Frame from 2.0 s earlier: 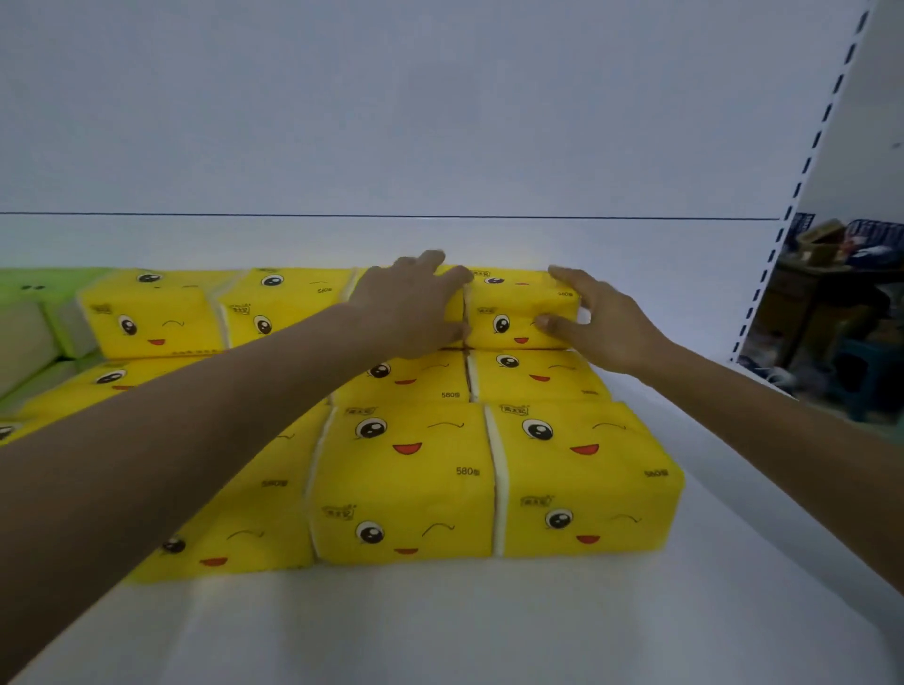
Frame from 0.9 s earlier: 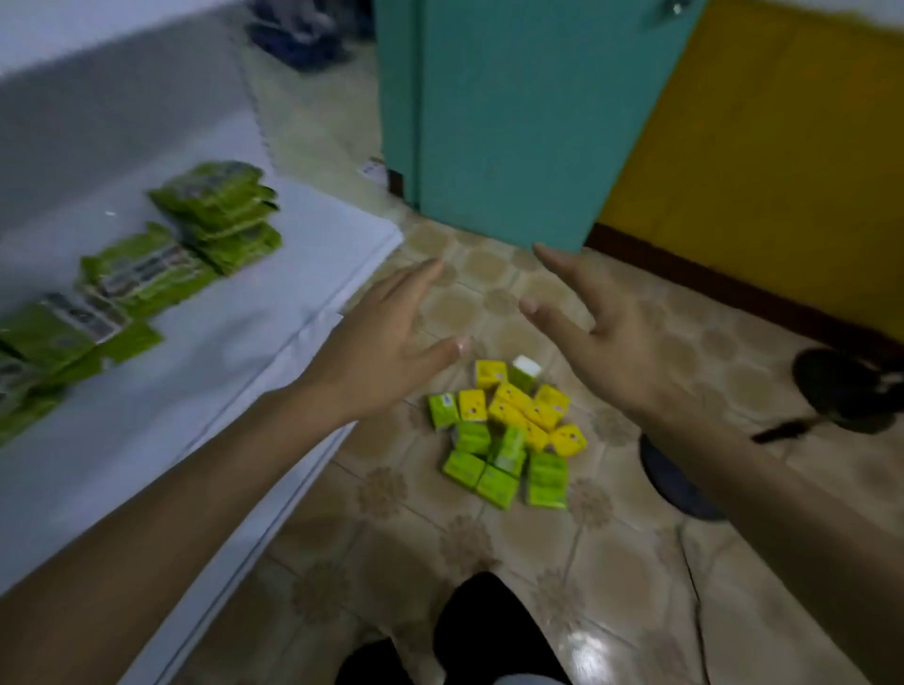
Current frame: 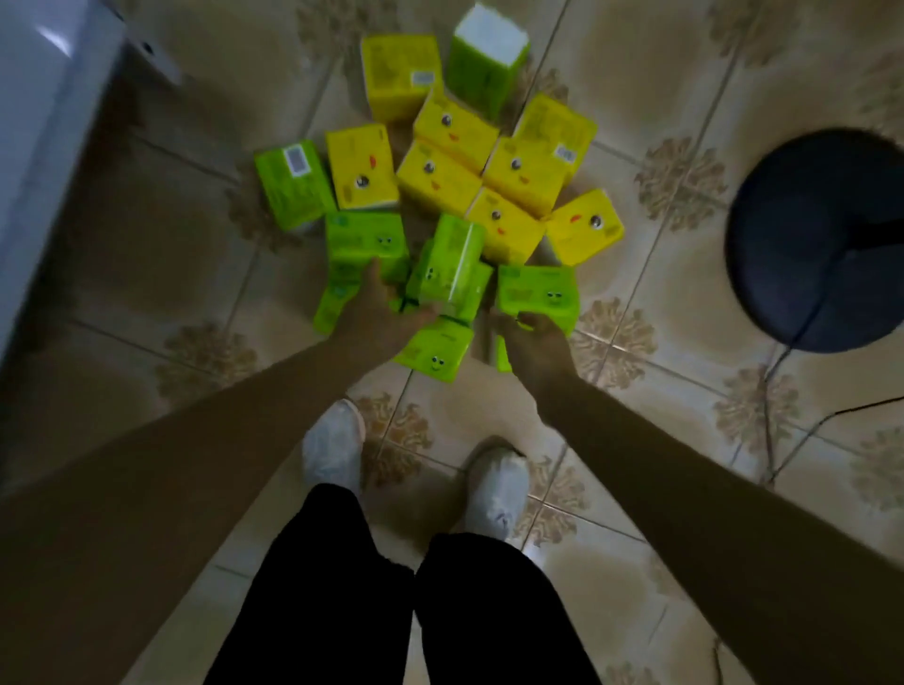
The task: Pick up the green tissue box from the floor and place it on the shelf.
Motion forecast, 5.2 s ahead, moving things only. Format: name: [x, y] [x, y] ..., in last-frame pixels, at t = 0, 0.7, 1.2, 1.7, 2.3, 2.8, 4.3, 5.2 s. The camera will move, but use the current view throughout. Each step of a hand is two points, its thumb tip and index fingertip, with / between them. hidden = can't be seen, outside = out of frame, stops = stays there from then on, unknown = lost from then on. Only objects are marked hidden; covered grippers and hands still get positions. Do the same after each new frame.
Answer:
green tissue pack: [449, 263] [371, 160] hidden hidden hidden hidden hidden hidden

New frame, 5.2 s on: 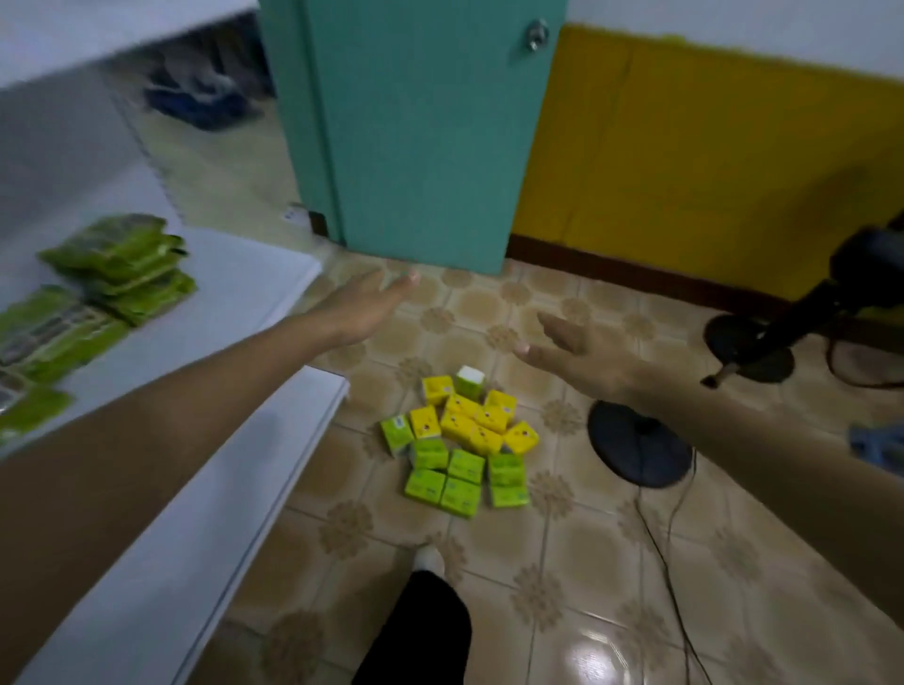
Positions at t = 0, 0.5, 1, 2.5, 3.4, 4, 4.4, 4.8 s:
right hand: [509, 339]/[530, 310] [527, 439]/[545, 444] [515, 456]/[517, 465] unknown

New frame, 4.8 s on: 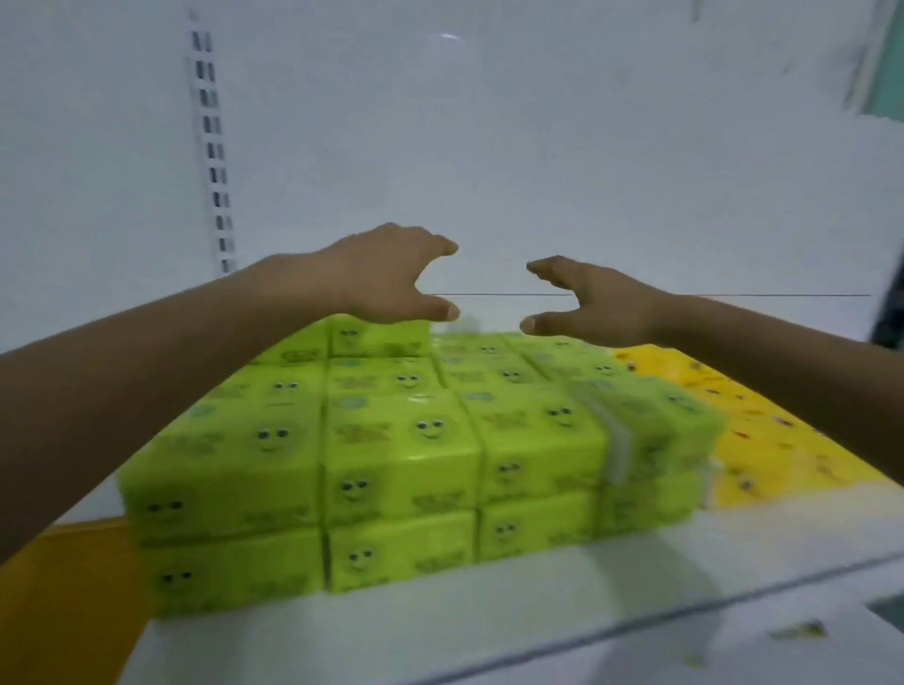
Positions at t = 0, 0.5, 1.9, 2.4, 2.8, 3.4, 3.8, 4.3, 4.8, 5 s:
green tissue pack: outside outside outside outside hidden hidden outside [694, 287] [469, 300] [474, 309]
left hand: [457, 309]/[455, 239] outside outside outside unknown
right hand: [518, 319]/[525, 256] outside outside outside unknown

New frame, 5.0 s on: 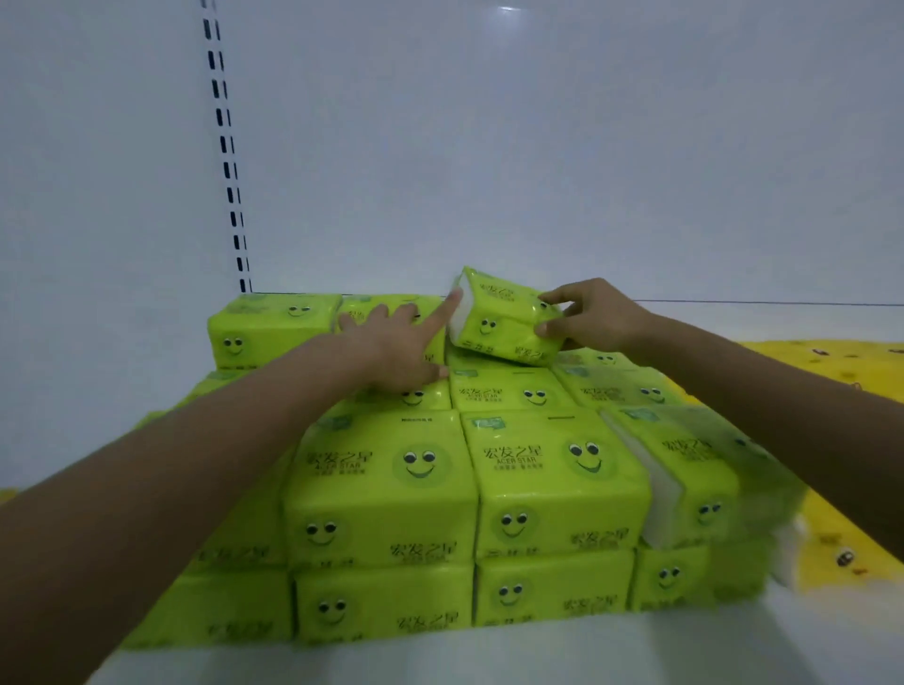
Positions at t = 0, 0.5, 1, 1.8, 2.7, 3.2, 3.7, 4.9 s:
green tissue pack: [506, 318] [486, 328] [575, 353] stops
green tissue pack: outside outside outside outside outside outside hidden [853, 268]
left hand: [451, 368]/[456, 285] [451, 377]/[468, 305] [717, 331]/[707, 221] outside outside outside unknown
right hand: [536, 332]/[538, 302] [513, 330]/[507, 295] [761, 339]/[780, 287] unknown

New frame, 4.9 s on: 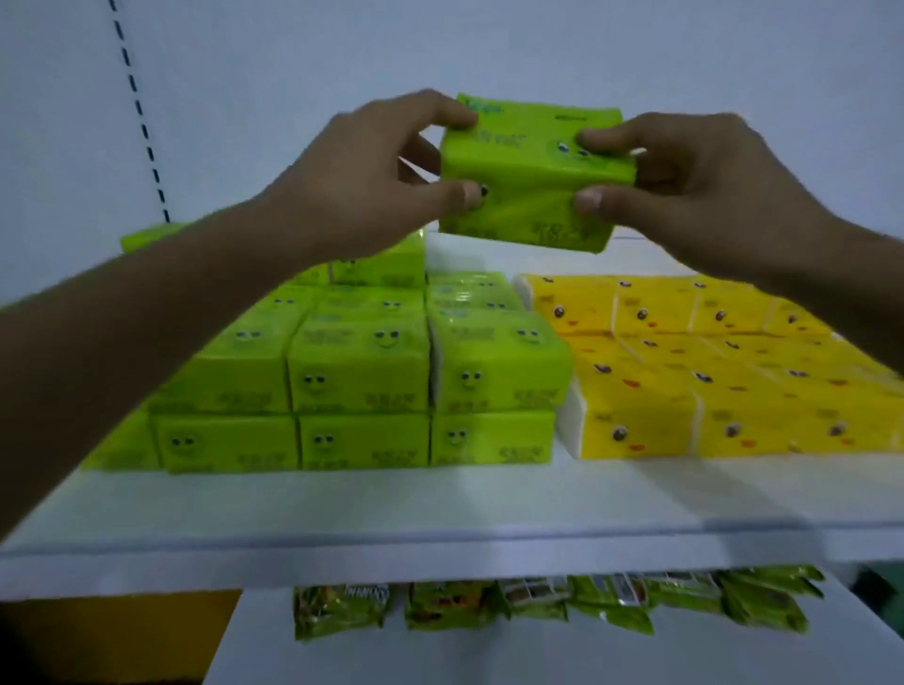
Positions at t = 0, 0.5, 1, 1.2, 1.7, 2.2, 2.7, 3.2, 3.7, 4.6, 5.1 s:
green tissue pack: [537, 172] [469, 259] [482, 262] stops
green tissue pack: outside outside outside outside outside outside outside outside outside outside [743, 600]
left hand: [484, 194]/[479, 122] [442, 258]/[436, 226] [496, 263]/[500, 206] [624, 301]/[630, 227] outside outside outside outside outside outside unknown
right hand: [572, 200]/[572, 136] [488, 263]/[489, 237] [521, 258]/[540, 208] [667, 316]/[705, 241] outside outside outside outside outside outside outside/[851, 534]

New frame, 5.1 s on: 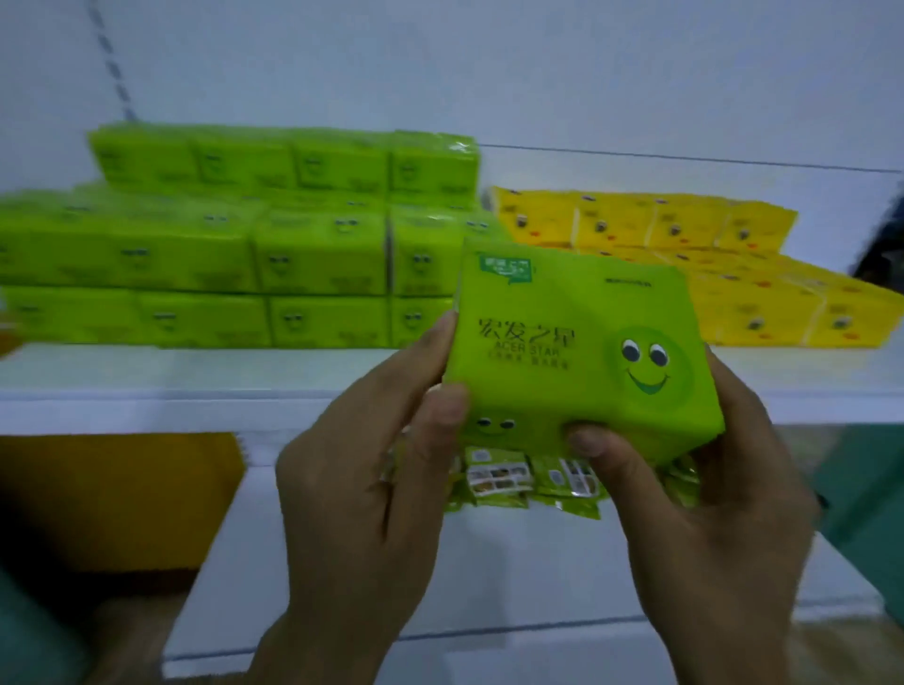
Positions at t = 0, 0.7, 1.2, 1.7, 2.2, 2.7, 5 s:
green tissue pack: [582, 353] outside [82, 144] [8, 112] hidden hidden hidden
right hand: [599, 432]/[674, 319] [69, 90]/[70, 57] [141, 165]/[142, 140] [143, 139]/[192, 88] outside outside outside

